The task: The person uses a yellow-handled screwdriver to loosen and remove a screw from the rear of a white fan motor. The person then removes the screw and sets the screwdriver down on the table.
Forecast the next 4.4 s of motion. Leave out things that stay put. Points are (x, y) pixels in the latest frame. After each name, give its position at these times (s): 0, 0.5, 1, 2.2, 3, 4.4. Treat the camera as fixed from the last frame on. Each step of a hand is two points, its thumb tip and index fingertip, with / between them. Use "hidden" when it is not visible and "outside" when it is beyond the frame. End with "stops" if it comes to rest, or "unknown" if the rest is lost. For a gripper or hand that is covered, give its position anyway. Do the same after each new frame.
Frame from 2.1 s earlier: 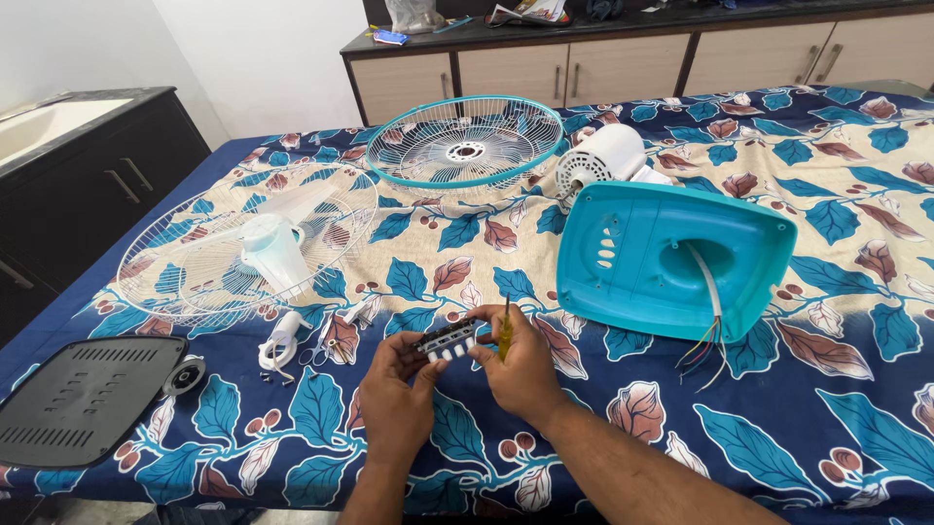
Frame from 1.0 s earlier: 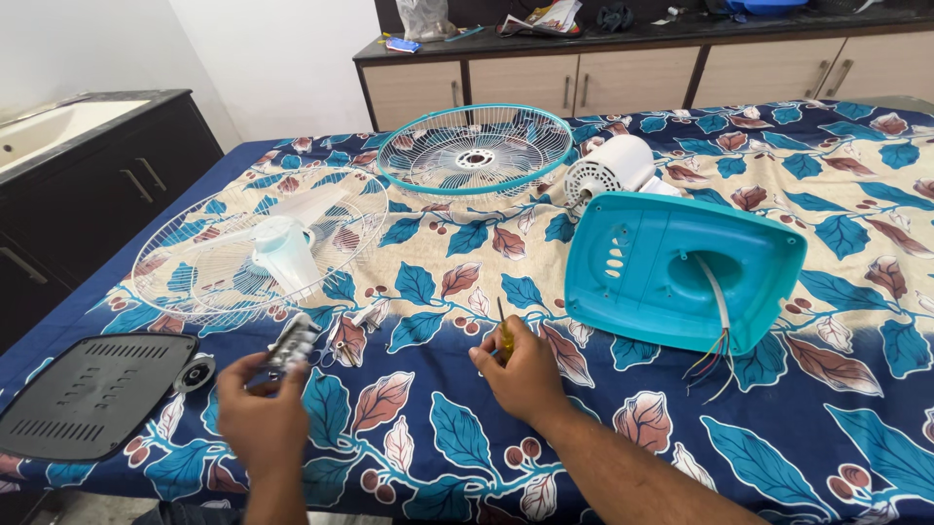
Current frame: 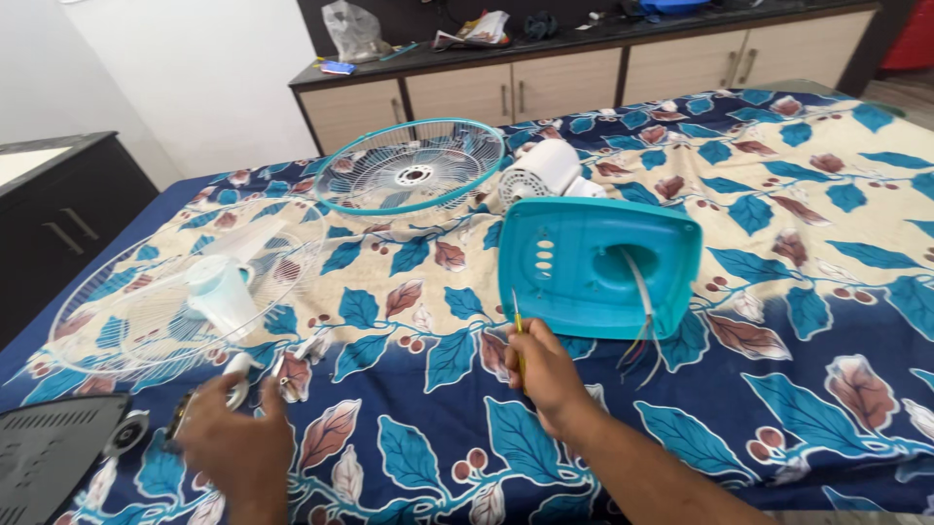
yellow-handled screwdriver: (518, 332) (522, 375) (328, 352) hidden hidden hidden
teal plastic fan base: (598, 268) (598, 268) (595, 275) outside (830, 287) (830, 287)
white fan motor with cable: (540, 174) (540, 174) (540, 174) (540, 174) (540, 174) (437, 226)
left hand: (270, 379)/(233, 379) (479, 348)/(499, 345) (342, 365)/(303, 341) (346, 362)/(333, 359) (347, 365)/(331, 360) (405, 266)/(411, 280)
right hand: (513, 335)/(505, 337) (500, 410)/(505, 354) (652, 295)/(665, 284) outside outside (508, 330)/(530, 289)

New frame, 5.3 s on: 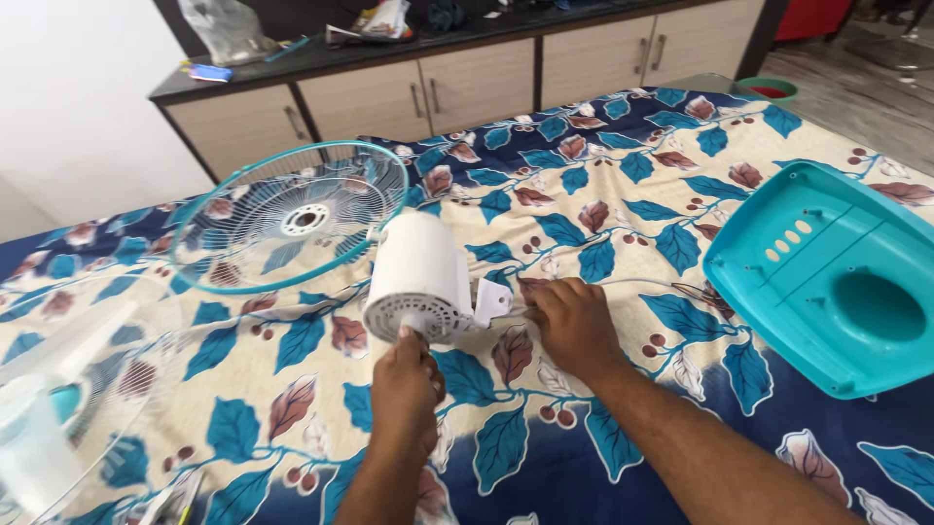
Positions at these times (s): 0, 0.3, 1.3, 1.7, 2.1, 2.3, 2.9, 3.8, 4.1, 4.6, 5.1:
yellow-handled screwdriver: (190, 499) (190, 499) (190, 499) (303, 403) (310, 394) (443, 383) (556, 303) (507, 376) (508, 377) (509, 375) (507, 369)
white fan motor with cable: (417, 280) (418, 316) (466, 294) stops
left hand: (405, 329)/(424, 354) (415, 362)/(438, 384) (368, 392)/(354, 390) (307, 423)/(299, 406) (312, 400)/(300, 383) (440, 387)/(422, 369) (473, 347)/(462, 349) (480, 348)/(481, 355) (482, 348)/(482, 355) (479, 344)/(484, 355) (464, 327)/(480, 355)
right hand: (528, 317)/(530, 300) (534, 316)/(550, 291) (520, 357)/(532, 347) (505, 362)/(517, 356) (505, 362)/(518, 356) (501, 347)/(517, 350) (552, 313)/(536, 334) (507, 359)/(482, 358) stops

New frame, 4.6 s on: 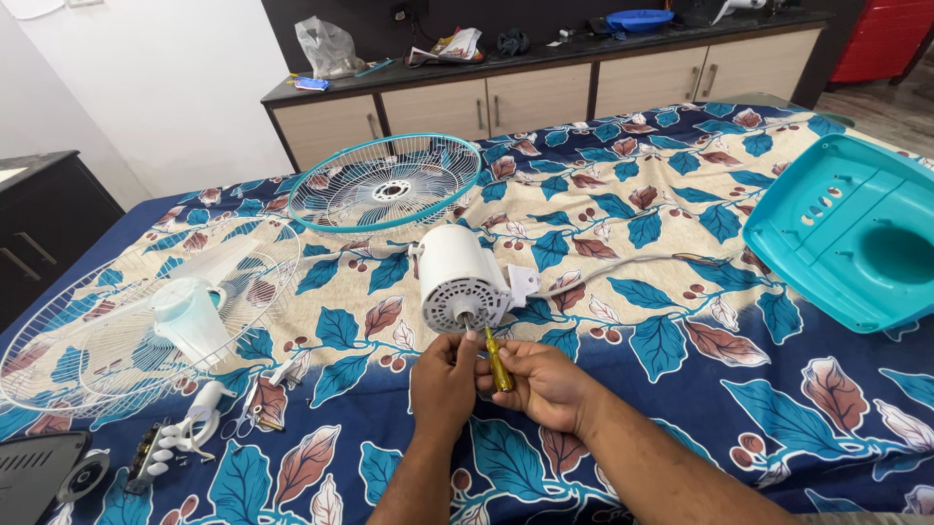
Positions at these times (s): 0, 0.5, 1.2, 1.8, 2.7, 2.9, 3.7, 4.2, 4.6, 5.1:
left hand: (472, 334)/(478, 345) (458, 317)/(474, 346) (460, 322)/(472, 353) (466, 337)/(471, 357) (511, 397)/(443, 325) (512, 397)/(441, 322) (516, 399)/(445, 316) stops
right hand: (507, 348)/(479, 349) (502, 354)/(477, 350) (488, 360)/(474, 358) (481, 352)/(480, 356) (495, 359)/(487, 351) (499, 352)/(485, 354) (503, 356)/(486, 356) (513, 352)/(500, 352) (514, 350)/(500, 349) (504, 347)/(496, 341)

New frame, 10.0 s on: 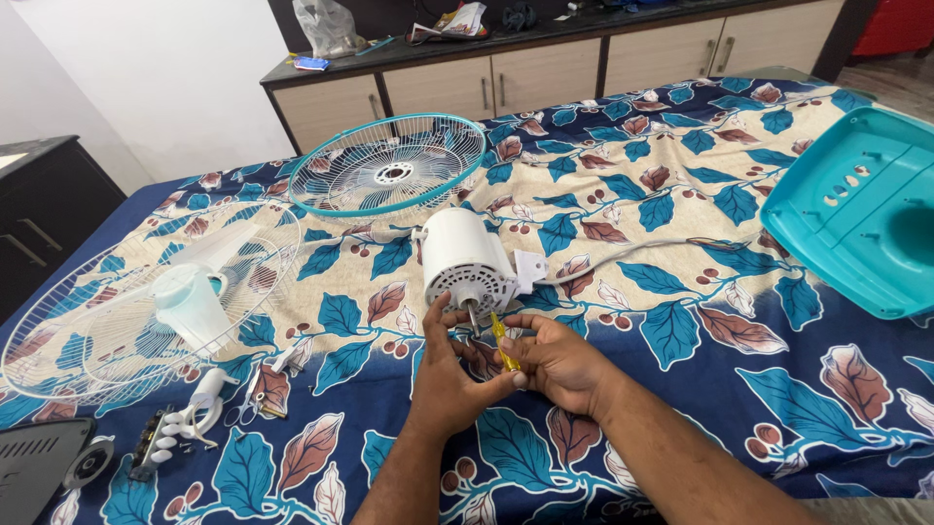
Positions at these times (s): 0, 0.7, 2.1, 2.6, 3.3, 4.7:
yellow-handled screwdriver: (502, 343) (502, 341) (503, 343) (502, 343) (505, 340) (519, 295)
left hand: (518, 380)/(441, 295) (517, 377)/(440, 295) (518, 381)/(441, 296) (519, 379)/(444, 296) (522, 379)/(447, 296) (453, 314)/(483, 308)
right hand: (508, 336)/(504, 322) (511, 334)/(500, 328) (510, 333)/(503, 328) (514, 332)/(504, 330) (509, 329)/(500, 322) (525, 300)/(527, 292)

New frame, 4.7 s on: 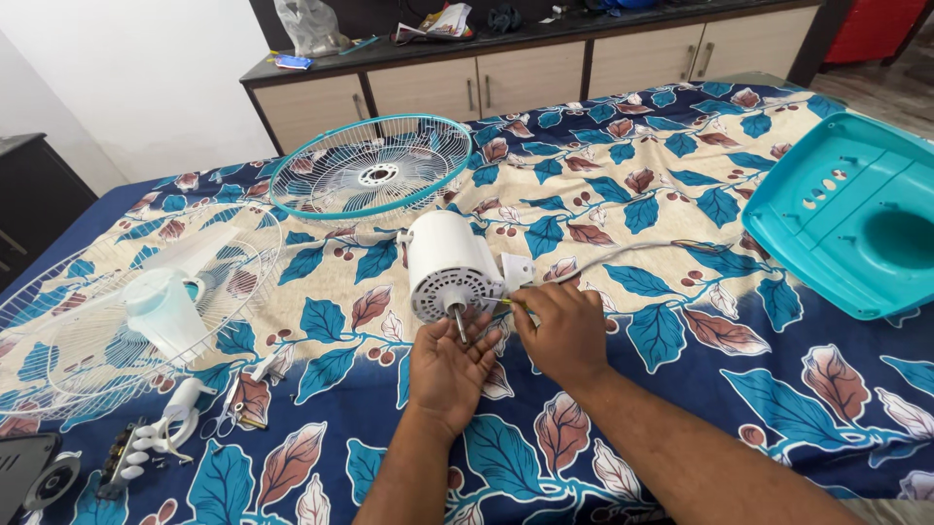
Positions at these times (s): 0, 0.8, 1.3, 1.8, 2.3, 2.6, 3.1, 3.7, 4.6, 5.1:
yellow-handled screwdriver: (508, 300) (506, 301) (512, 301) (532, 304) (500, 334) (502, 354) (497, 355) stops
left hand: (441, 320)/(472, 314) (465, 318)/(476, 319) (480, 323)/(483, 322) (475, 324)/(480, 320) (457, 317)/(475, 321) (459, 319)/(480, 323) (454, 322)/(474, 328) (478, 356)/(470, 349) (507, 391)/(469, 352) (506, 394)/(459, 345)
right hand: (514, 306)/(515, 297) (511, 309)/(514, 302) (514, 307)/(515, 296) (524, 312)/(529, 301) (509, 346)/(494, 355) (508, 349)/(488, 361) (504, 348)/(484, 361) (502, 346)/(482, 360) stops

